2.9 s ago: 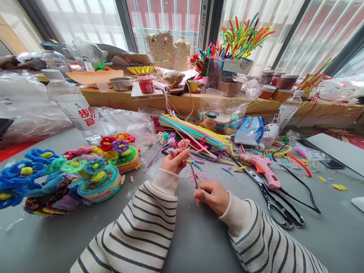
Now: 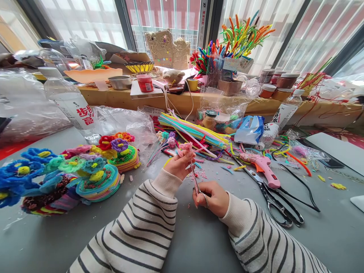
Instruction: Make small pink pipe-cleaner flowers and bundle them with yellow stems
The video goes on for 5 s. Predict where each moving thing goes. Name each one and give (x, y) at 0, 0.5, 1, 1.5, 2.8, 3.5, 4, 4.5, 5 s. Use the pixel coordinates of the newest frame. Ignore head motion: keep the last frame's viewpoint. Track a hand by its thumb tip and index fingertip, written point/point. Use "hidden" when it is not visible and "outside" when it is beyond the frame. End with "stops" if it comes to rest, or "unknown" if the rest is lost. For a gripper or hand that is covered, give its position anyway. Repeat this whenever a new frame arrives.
small metal scissors: (196, 184) (197, 180) (197, 182) (206, 172) (195, 181) stops
pink pipe-cleaner flower: (186, 149) (180, 147) (184, 148) (179, 146) (181, 140) (180, 140) (178, 140) (179, 140) (185, 143)
left hand: (193, 152)/(191, 154) (187, 148)/(185, 151) (192, 151)/(190, 153) (185, 147)/(186, 151) (183, 145)/(185, 147) (186, 148)/(186, 146) (186, 147)/(185, 146) (186, 148)/(185, 146) (191, 152)/(190, 150)
right hand: (196, 196)/(198, 207) (192, 190)/(203, 204) (193, 194)/(199, 205) (204, 182)/(201, 197) (200, 196)/(195, 211) (193, 193)/(200, 206) (193, 191)/(201, 205) (195, 192)/(198, 207) (196, 195)/(196, 207)

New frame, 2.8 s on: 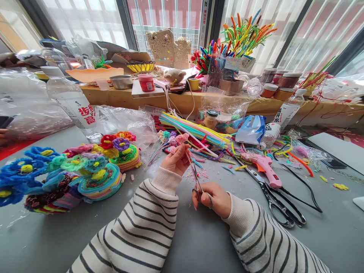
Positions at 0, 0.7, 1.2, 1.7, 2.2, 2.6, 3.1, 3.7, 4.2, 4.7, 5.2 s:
small metal scissors: (197, 180) (198, 181) (198, 181) (198, 180) (197, 181) (199, 179) (209, 171) (201, 174) (197, 180) (198, 180) (201, 177)
pink pipe-cleaner flower: (183, 140) (181, 140) (180, 139) (180, 139) (186, 142) (179, 139) (184, 141) (181, 135) (183, 135) (177, 135) (176, 135)
left hand: (185, 145)/(186, 147) (187, 147)/(187, 146) (187, 147)/(186, 145) (187, 147)/(186, 145) (192, 151)/(192, 149) (187, 147)/(186, 145) (191, 149)/(190, 148) (193, 150)/(191, 149) (194, 152)/(192, 150) (191, 149)/(189, 149) (190, 149)/(188, 148)
right hand: (202, 196)/(196, 210) (194, 192)/(202, 205) (194, 190)/(202, 205) (197, 191)/(199, 207) (198, 194)/(197, 207) (195, 188)/(203, 203) (197, 179)/(197, 187) (205, 186)/(193, 199) (198, 194)/(197, 208) (195, 189)/(202, 206) (198, 186)/(202, 203)

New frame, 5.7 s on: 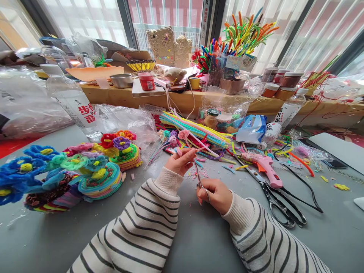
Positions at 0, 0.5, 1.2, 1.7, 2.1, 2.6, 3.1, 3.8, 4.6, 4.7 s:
pink pipe-cleaner flower: (184, 136) (178, 133) (181, 132) (182, 132) (179, 132) (173, 132) (172, 132) (179, 135) (171, 134) (171, 134)
short pink and blue pipe-cleaner pieces: (178, 152) (173, 150) (175, 150) (175, 150) (173, 150) (169, 150) (168, 150) (174, 151) (168, 150) (169, 150)
left hand: (195, 152)/(194, 151) (190, 147)/(190, 147) (191, 148)/(187, 153) (191, 149)/(187, 153) (190, 147)/(186, 152) (186, 145)/(183, 149) (186, 145)/(183, 149) (191, 148)/(187, 152) (187, 146)/(183, 150) (186, 146)/(183, 149)
right hand: (197, 191)/(200, 205) (201, 190)/(201, 204) (201, 198)/(195, 211) (201, 199)/(195, 214) (197, 196)/(198, 212) (191, 193)/(201, 207) (193, 191)/(200, 208) (200, 195)/(195, 210) (193, 187)/(204, 205) (194, 187)/(204, 204)

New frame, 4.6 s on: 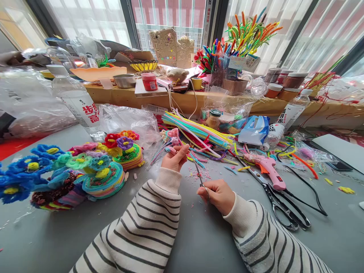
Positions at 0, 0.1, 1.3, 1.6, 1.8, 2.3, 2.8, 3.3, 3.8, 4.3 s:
small metal scissors: (201, 179) (201, 179) (199, 180) (199, 181) (199, 180) (214, 167) (218, 169) (208, 171) (201, 179) (200, 180)
pink pipe-cleaner flower: (174, 134) (174, 134) (186, 135) (182, 134) (181, 134) (182, 135) (186, 135) (181, 131) stops
short pink and blue pipe-cleaner pieces: (171, 150) (171, 150) (179, 151) (176, 151) (175, 151) (175, 150) (183, 152) (181, 152) stops
left hand: (190, 146)/(186, 150) (189, 146)/(186, 150) (198, 150)/(193, 156) (195, 149)/(190, 153) (194, 148)/(188, 153) (194, 148)/(189, 152) (203, 156)/(200, 157) (199, 152)/(198, 152) stops
right hand: (196, 188)/(206, 205) (197, 187)/(206, 205) (198, 193)/(202, 210) (197, 191)/(204, 209) (195, 191)/(204, 208) (205, 175)/(203, 189) (202, 177)/(199, 184) (207, 181)/(197, 197) (204, 195)/(197, 208) (201, 195)/(200, 213)

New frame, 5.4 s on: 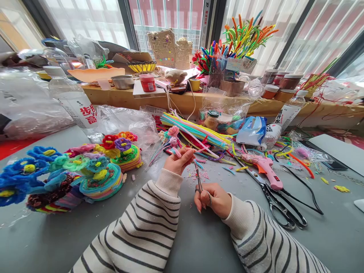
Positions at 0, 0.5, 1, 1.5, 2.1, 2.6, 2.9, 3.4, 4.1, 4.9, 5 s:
small metal scissors: (199, 181) (200, 182) (201, 180) (199, 182) (200, 178) (199, 181) (199, 182) (212, 169) (206, 174) (199, 184) (199, 184)
pink pipe-cleaner flower: (174, 133) (173, 132) (170, 133) (176, 133) (170, 134) (179, 134) (174, 134) (173, 135) (181, 137) (183, 134) (182, 134)
right hand: (202, 193)/(200, 213) (199, 191)/(203, 212) (203, 192)/(200, 210) (204, 199)/(202, 217) (198, 189)/(207, 209) (198, 195)/(200, 211) (197, 194)/(205, 211) (205, 177)/(203, 193) (207, 189)/(194, 203) (198, 202)/(201, 221) (198, 201)/(201, 220)

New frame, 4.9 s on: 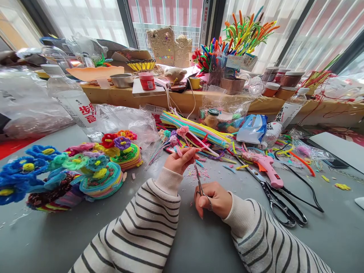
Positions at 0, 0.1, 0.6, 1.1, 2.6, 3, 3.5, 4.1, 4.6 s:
small metal scissors: (199, 183) (199, 183) (201, 182) (200, 183) (229, 162) (232, 161) (237, 159) (225, 163) (212, 172)
pink pipe-cleaner flower: (183, 133) (182, 133) (183, 133) (181, 132) (205, 143) (221, 153) (224, 152) (214, 139) (216, 139)
short pink and blue pipe-cleaner pieces: (179, 151) (178, 151) (179, 151) (178, 151) (190, 157) (199, 167) (198, 167) (193, 158) (193, 158)
left hand: (196, 151)/(198, 150) (196, 151)/(198, 149) (196, 151)/(197, 149) (195, 151)/(196, 149) (209, 164)/(209, 165) (215, 182)/(214, 185) (216, 183)/(214, 185) (211, 172)/(209, 174) (211, 171)/(208, 172)
right hand: (198, 200)/(201, 219) (198, 199)/(201, 218) (205, 197)/(202, 219) (202, 198)/(203, 219) (214, 164)/(207, 167) (216, 162)/(211, 167) (222, 158)/(218, 163) (224, 168)/(207, 177) (212, 183)/(206, 201)

